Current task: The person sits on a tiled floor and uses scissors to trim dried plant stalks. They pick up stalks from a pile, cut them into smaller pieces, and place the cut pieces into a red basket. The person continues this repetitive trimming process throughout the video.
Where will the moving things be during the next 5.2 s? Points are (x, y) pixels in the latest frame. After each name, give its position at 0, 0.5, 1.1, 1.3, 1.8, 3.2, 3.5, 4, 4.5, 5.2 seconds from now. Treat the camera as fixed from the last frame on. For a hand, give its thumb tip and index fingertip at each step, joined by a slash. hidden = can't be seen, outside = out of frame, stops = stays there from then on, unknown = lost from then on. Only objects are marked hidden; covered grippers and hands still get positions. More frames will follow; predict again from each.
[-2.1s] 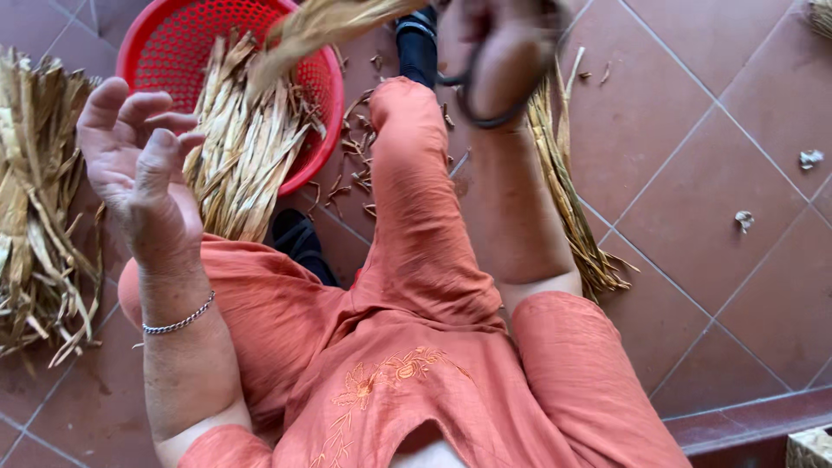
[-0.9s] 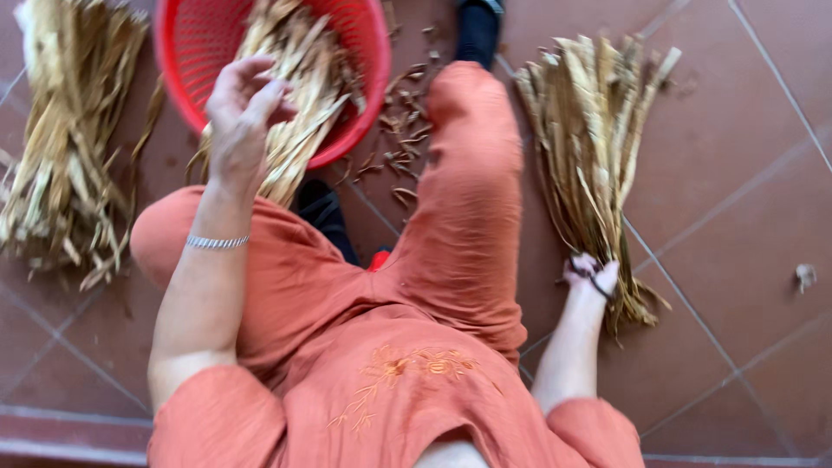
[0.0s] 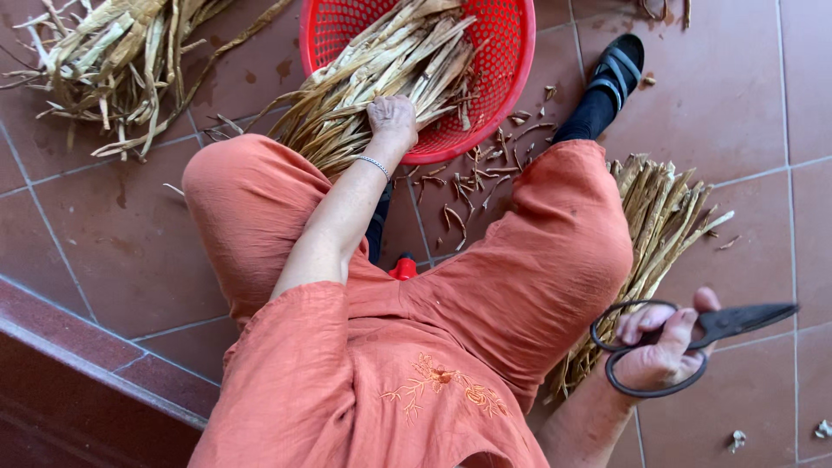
black metal scissors: (689, 335) (510, 119) (441, 45) outside hidden (448, 75) (482, 76) (494, 90) (512, 80) (564, 93)
bunch of dried stalks: (383, 85) (398, 18) outside outside (611, 14) (389, 69) (371, 65) (390, 66) (379, 72) (401, 87)
left hand: (409, 129)/(398, 102) (409, 60)/(401, 47) (398, 95)/(385, 65) (348, 125)/(345, 107) (296, 133)/(304, 124) (389, 49)/(402, 34) (390, 67)/(396, 53) (410, 97)/(411, 77) (394, 77)/(406, 72) (430, 119)/(433, 92)
right hand: (692, 314)/(705, 296) (504, 88)/(499, 89) outside outside outside (430, 84)/(435, 49) (477, 69)/(464, 31) (477, 73)/(481, 30) (493, 60)/(485, 47) (517, 94)/(550, 60)

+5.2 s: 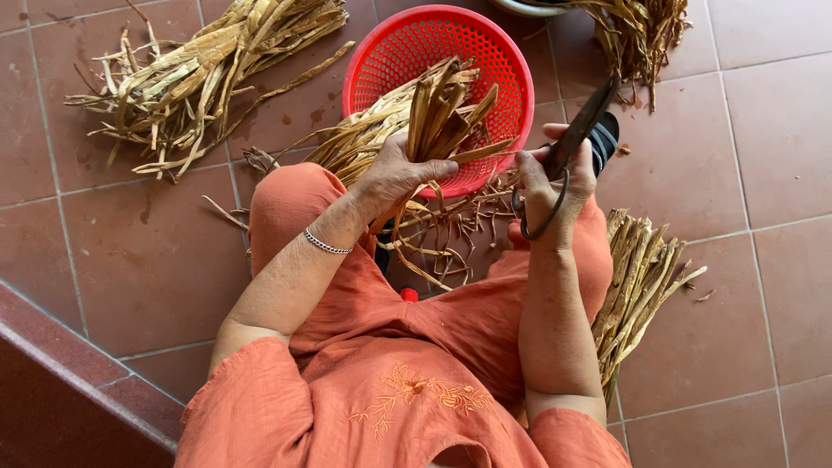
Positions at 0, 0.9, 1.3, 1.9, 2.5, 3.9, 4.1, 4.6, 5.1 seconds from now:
black metal scissors: (562, 156) (484, 187) (488, 193) (516, 183) (514, 187) (504, 139) (515, 138) (519, 154) (479, 169)
bunch of dried stalks: (429, 140) (418, 142) (432, 147) (433, 145) (437, 157) (433, 144) (434, 145) (436, 154) (422, 141)
left hand: (450, 168)/(454, 147) (440, 151)/(440, 147) (454, 160)/(458, 154) (453, 159)/(451, 158) (458, 172)/(463, 163) (453, 131)/(465, 133) (457, 145)/(463, 143) (458, 164)/(464, 161) (441, 144)/(443, 147)
right hand: (523, 154)/(551, 130) (526, 163)/(453, 174) (526, 168)/(466, 178) (552, 165)/(499, 159) (518, 181)/(495, 179) (475, 132)/(483, 128) (488, 126)/(495, 126) (492, 147)/(498, 143) (469, 160)/(458, 159)

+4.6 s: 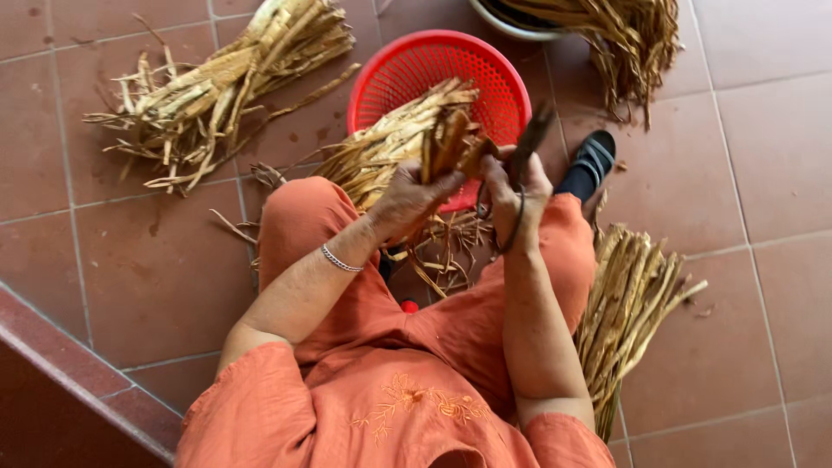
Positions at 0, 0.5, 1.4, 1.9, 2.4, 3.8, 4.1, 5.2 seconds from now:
black metal scissors: (515, 169) (477, 183) (484, 187) (485, 188) (509, 177) (489, 192) (518, 182) (476, 189)
bunch of dried stalks: (435, 169) (423, 157) (430, 165) (425, 164) (437, 176) (434, 182) (435, 177) (424, 160)
left hand: (456, 178)/(463, 175) (441, 159)/(443, 162) (448, 169)/(452, 167) (444, 172)/(449, 167) (456, 179)/(465, 181) (442, 181)/(441, 157) (446, 186)/(442, 152) (447, 167)/(449, 162)
right hand: (489, 162)/(495, 158) (467, 174)/(458, 174) (477, 178)/(465, 184) (485, 181)/(468, 185) (481, 170)/(489, 161) (471, 187)/(491, 182) (500, 171)/(494, 177) (470, 178)/(460, 181)

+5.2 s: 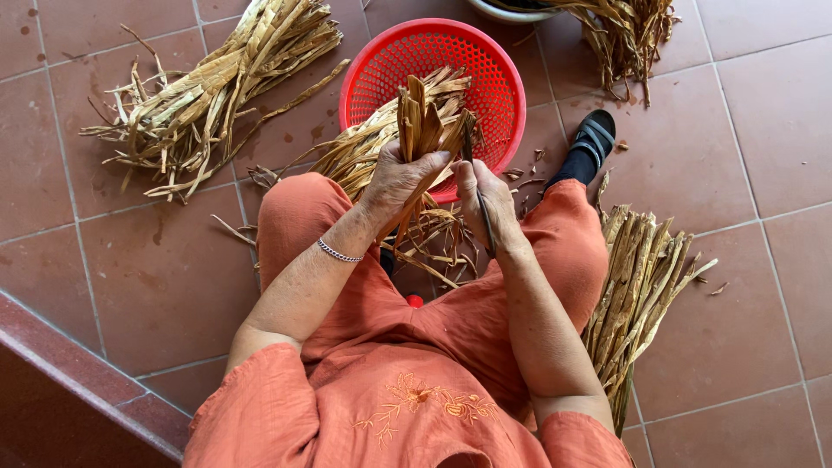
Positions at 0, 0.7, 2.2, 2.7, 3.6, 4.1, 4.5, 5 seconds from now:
black metal scissors: (473, 175) (466, 176) (526, 158) (505, 162) (483, 146) (479, 151) (439, 156) (486, 152)
bunch of dried stalks: (419, 149) (411, 147) (432, 169) (441, 174) (446, 185) (449, 179) (446, 180) (451, 176)
left hand: (442, 155)/(444, 149) (438, 147)/(438, 141) (455, 182)/(449, 183) (462, 182)/(469, 181) (473, 199)/(471, 186) (473, 189)/(469, 150) (462, 184)/(462, 155) (471, 185)/(476, 165)
right hand: (466, 165)/(457, 169) (461, 169)/(446, 172) (556, 138)/(503, 154) (478, 160)/(479, 159) (460, 170)/(476, 105) (468, 154)/(472, 123) (448, 166)/(443, 142) (466, 169)/(479, 136)

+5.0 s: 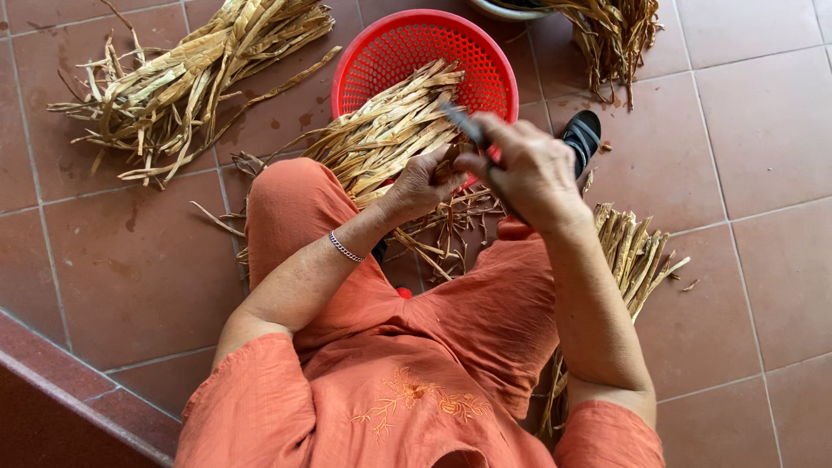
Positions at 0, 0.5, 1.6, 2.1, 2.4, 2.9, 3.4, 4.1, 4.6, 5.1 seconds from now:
black metal scissors: (484, 146) (488, 141) (540, 134) (478, 163) (455, 179) (451, 186) (455, 190) (455, 188) (448, 192) (507, 175)
bunch of dried stalks: (445, 169) (447, 169) (426, 148) (459, 125) (360, 113) (260, 211) (360, 210) (362, 206) (384, 209) (392, 204)
left hand: (464, 179)/(469, 159) (468, 179)/(471, 159) (452, 123)/(459, 122) unknown
right hand: (463, 162)/(478, 129) (471, 153)/(477, 110) (518, 128)/(520, 113) (465, 185)/(434, 143) (436, 220)/(423, 176) (429, 212)/(426, 190) (432, 211)/(433, 192) (432, 205)/(433, 186) (423, 214)/(425, 189) (490, 170)/(482, 148)

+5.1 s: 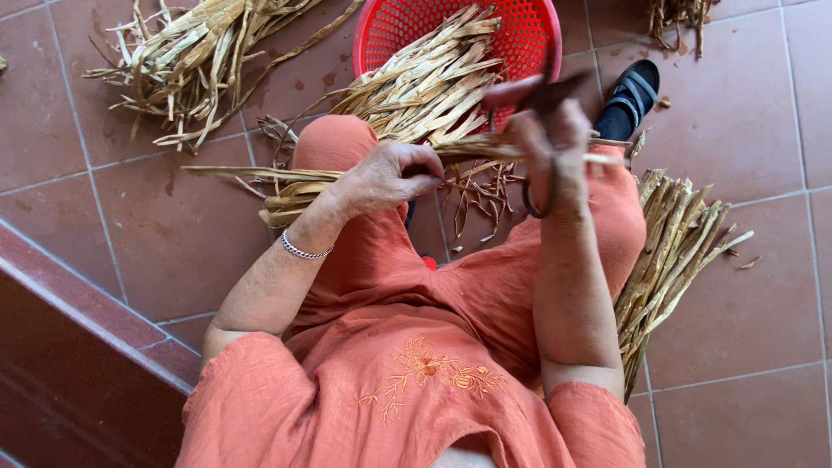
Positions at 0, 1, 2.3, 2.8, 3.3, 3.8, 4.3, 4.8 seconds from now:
black metal scissors: (543, 127) (457, 168) (573, 149) (548, 161) (532, 145) (523, 145) (552, 137) (512, 155)
bunch of dried stalks: (416, 162) (390, 139) (424, 143) (418, 139) (419, 160) (415, 129) stops
left hand: (435, 186)/(438, 179) (420, 139)/(416, 135) (408, 180)/(406, 173) (403, 180)/(399, 172) (404, 198)/(403, 188) (375, 186)/(374, 178) (370, 193)/(371, 187) (355, 191)/(358, 185)
right hand: (523, 121)/(516, 96) (443, 165)/(451, 173) (605, 123)/(538, 136) (532, 131)/(526, 120) (519, 138)/(523, 125) (526, 134)/(499, 157) (578, 125)/(519, 137) (524, 134)/(481, 149)

